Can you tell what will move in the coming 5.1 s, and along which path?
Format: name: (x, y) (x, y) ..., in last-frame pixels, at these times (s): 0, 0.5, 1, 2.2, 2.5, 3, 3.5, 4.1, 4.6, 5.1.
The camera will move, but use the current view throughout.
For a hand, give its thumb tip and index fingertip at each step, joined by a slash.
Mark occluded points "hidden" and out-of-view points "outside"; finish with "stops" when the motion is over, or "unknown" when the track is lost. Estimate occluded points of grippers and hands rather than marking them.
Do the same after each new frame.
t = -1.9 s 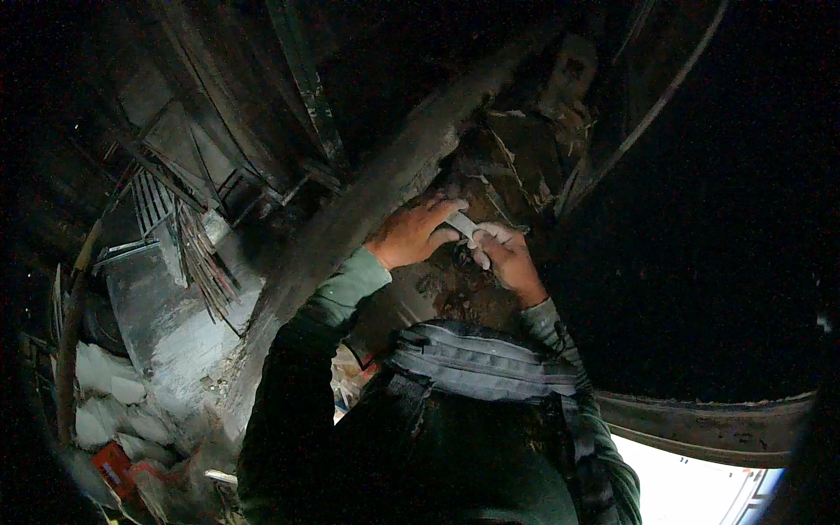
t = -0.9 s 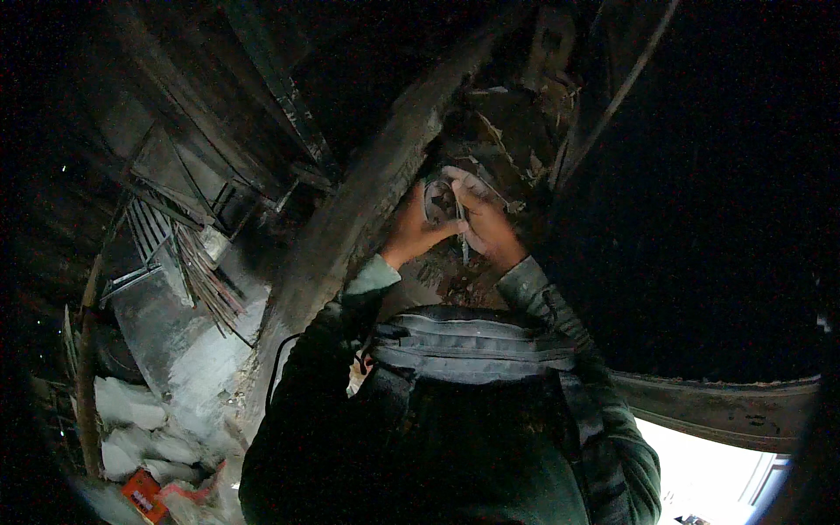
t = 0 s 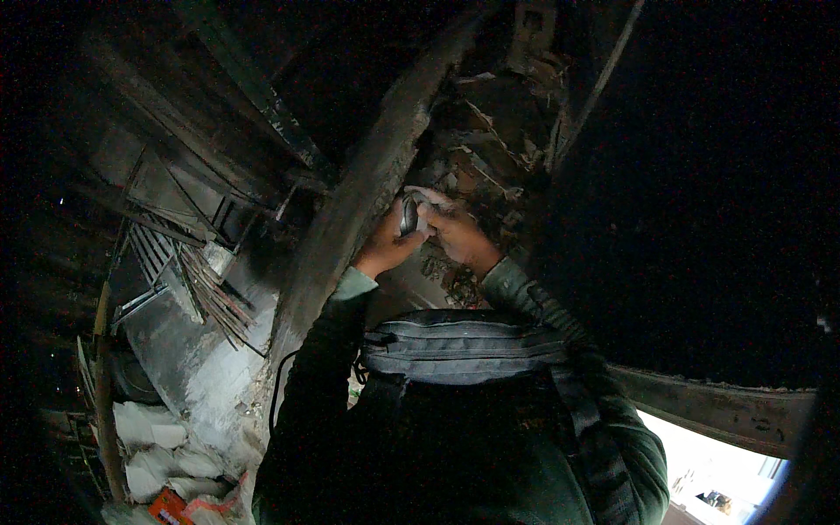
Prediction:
bundle of white scrap strips: (413, 214) (420, 221) (431, 211) (457, 210) (456, 214) (452, 239) (447, 308) (430, 340) (358, 368) (350, 398)
left hand: (422, 235)/(411, 198) (426, 241)/(405, 198) (436, 230)/(423, 204) (461, 230)/(438, 200) (459, 238)/(448, 224) (459, 261)/(449, 255) (452, 329)/(450, 326) (370, 403)/(371, 403) (369, 400)/(367, 399) (372, 401)/(356, 404)
right hand: (426, 206)/(410, 193) (423, 222)/(418, 213) (433, 209)/(429, 206) (464, 201)/(461, 201) (457, 198)/(453, 200) (451, 221)/(448, 221) (453, 301)/(449, 296) (440, 341)/(427, 327) (355, 362)/(356, 350) (354, 396)/(346, 389)

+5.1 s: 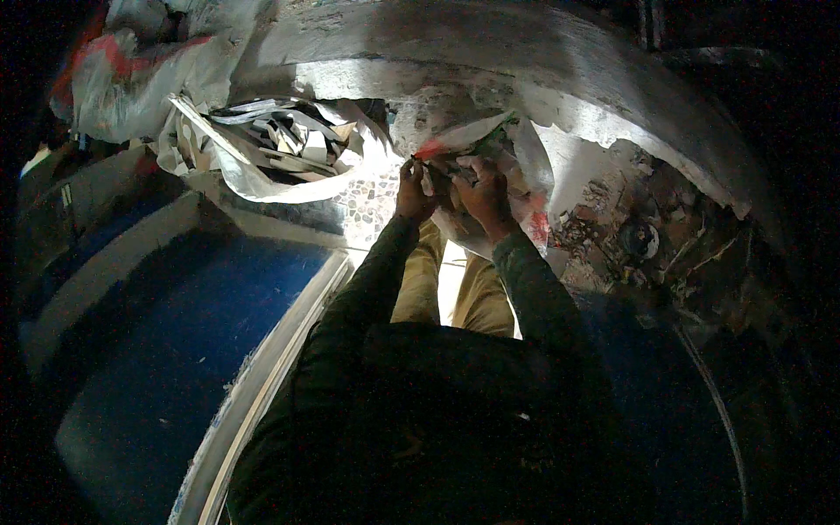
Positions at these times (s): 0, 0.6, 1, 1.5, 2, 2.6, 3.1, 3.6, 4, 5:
white woven sack with red stripes: (482, 181) (499, 176) (496, 176) (489, 180) (505, 189) (489, 189) (508, 204) (506, 194) (498, 178) (509, 195)
left hand: (447, 191)/(428, 160) (440, 198)/(422, 161) (431, 201)/(419, 169) (419, 188)/(423, 171) (460, 142)/(458, 128) (442, 133)/(422, 142) (468, 128)/(461, 141) (469, 121)/(456, 133) (460, 116)/(446, 121) (525, 159)/(544, 141)
right hand: (459, 178)/(466, 161) (445, 174)/(445, 161) (451, 178)/(456, 171) (511, 205)/(519, 191) (567, 232)/(574, 225) (530, 238)/(516, 248) (542, 263)/(534, 264) (539, 256)/(537, 264) (535, 248)/(532, 250) (576, 218)/(579, 214)

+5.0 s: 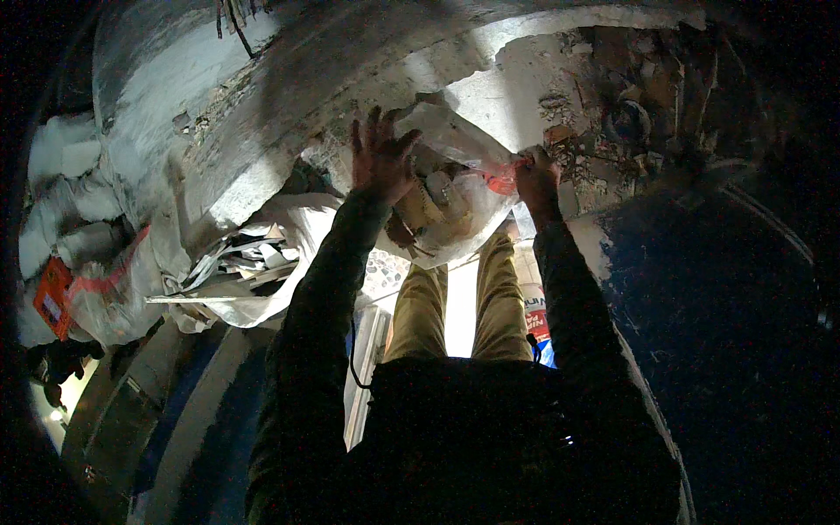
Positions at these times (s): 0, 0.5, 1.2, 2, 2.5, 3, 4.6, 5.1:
white woven sack with red stripes: (442, 186) (440, 188) (411, 164) stops
grey rectangular tile: (562, 203) (562, 203) (562, 203) (546, 211) (545, 215) (531, 101) (503, 213) (518, 197)
left hand: (409, 155)/(410, 125) (423, 99)/(411, 92) (394, 53)/(396, 46) outside (452, 19)/(452, 1) (459, 8)/outside outside outside
right hand: (518, 163)/(518, 156) (520, 185)/(528, 160) (516, 214)/(523, 203) (526, 231)/(525, 235) (545, 226)/(544, 225) (531, 114)/(531, 112) (496, 217)/(493, 215) (511, 197)/(507, 192)

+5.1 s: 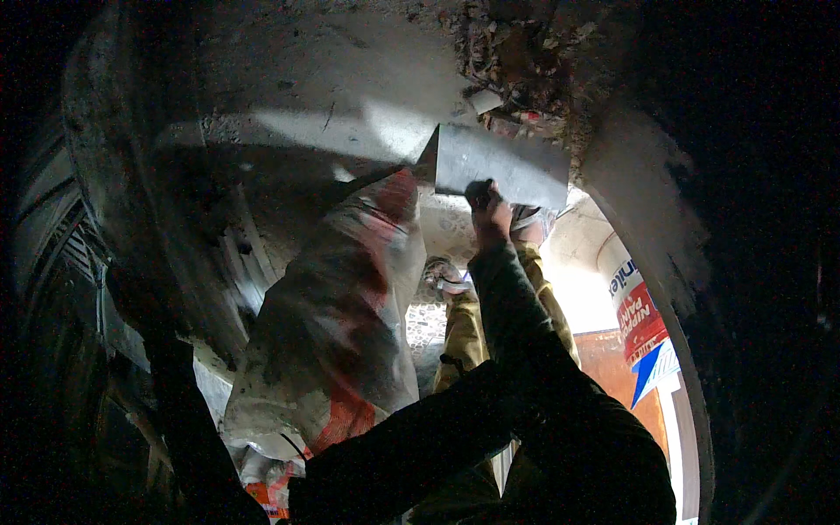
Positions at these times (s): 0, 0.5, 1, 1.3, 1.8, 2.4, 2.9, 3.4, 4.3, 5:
white woven sack with red stripes: (335, 322) (335, 322) (335, 322) (335, 322) (335, 322) (335, 322) (335, 322) (335, 322) (351, 334) (352, 377)
grey rectangular tile: (501, 165) (467, 61) (467, 55) (471, 52) (489, 46) (531, 139) (601, 270) (564, 368) (441, 472) (436, 484)
heap of rubble and scraps: (518, 68) (501, 34) (489, 25) (492, 24) (500, 12) (537, 77) (596, 173) (547, 360) (372, 449) (328, 430)
left hand: (135, 266)/(122, 261) (139, 272)/(122, 268) (142, 278)/(119, 276) (143, 282)/(118, 279) (145, 274)/(115, 274) (139, 238)/(138, 228) (202, 404)/(185, 399) (379, 398)/(368, 400) (382, 394)/(349, 392) (350, 429)/(322, 425)
right hand: (491, 183)/(481, 182) (481, 91)/(488, 89) (476, 64)/(491, 84) (477, 64)/(496, 83) (500, 57)/(524, 48) (547, 143)/(560, 116) (621, 225)/(629, 195) (631, 343)/(635, 295) (411, 444)/(417, 415) (408, 484)/(401, 436)

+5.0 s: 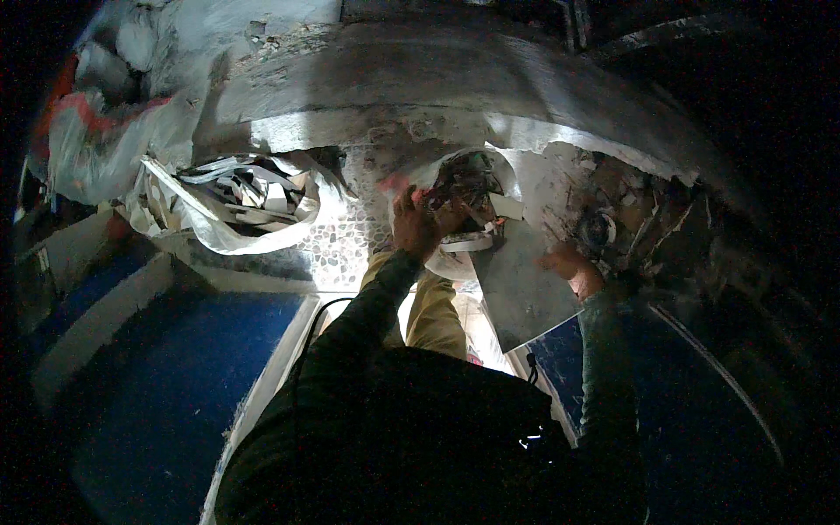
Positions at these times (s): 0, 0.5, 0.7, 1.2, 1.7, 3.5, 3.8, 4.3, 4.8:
white woven sack with red stripes: (453, 207) (461, 209) (458, 214) (459, 214) (452, 205) (480, 200) stops
grey rectangular tile: (522, 285) (520, 303) (520, 302) (506, 264) (524, 296) hidden hidden hidden hidden
left hand: (427, 214)/(424, 187) (485, 185)/(480, 170) (492, 183)/(489, 170) (508, 166)/(517, 168) (504, 231)/(527, 204) (556, 101)/(559, 94) (558, 103)/(557, 95) (566, 119)/(566, 108) (566, 122)/(565, 112)
right hand: (539, 267)/(537, 254) (551, 291)/(556, 284) (555, 298)/(562, 292) (545, 271)/(547, 266) (560, 313)/(559, 300) unknown

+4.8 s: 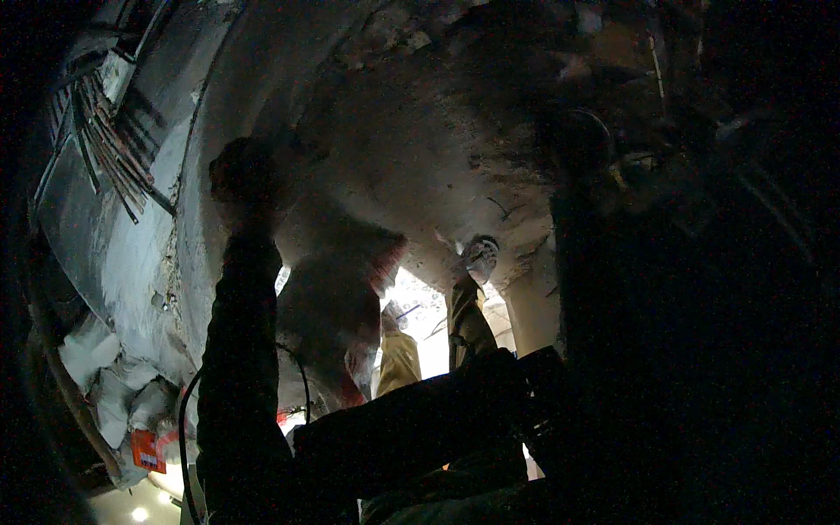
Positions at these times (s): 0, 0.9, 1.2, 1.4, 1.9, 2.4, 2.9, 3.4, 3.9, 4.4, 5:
white woven sack with red stripes: (335, 315) (335, 315) (335, 315) (335, 315) (328, 348) (333, 347) (333, 346) (323, 362) (326, 357) stops
bunch of blue scraps and wire: hidden hidden hidden hidden (310, 444) (316, 418) (309, 401) (317, 406) (308, 400) (318, 403) (312, 408)
left hand: (273, 155)/(251, 153) (280, 115)/(266, 111) (237, 226)/(222, 212) (193, 367)/(183, 358) (319, 386)/(305, 384) (303, 388)/(295, 384) (295, 379)/(284, 382) (309, 411)/(297, 404) (333, 416)/(324, 409) (343, 423)/(329, 413) (315, 397)/(296, 393)

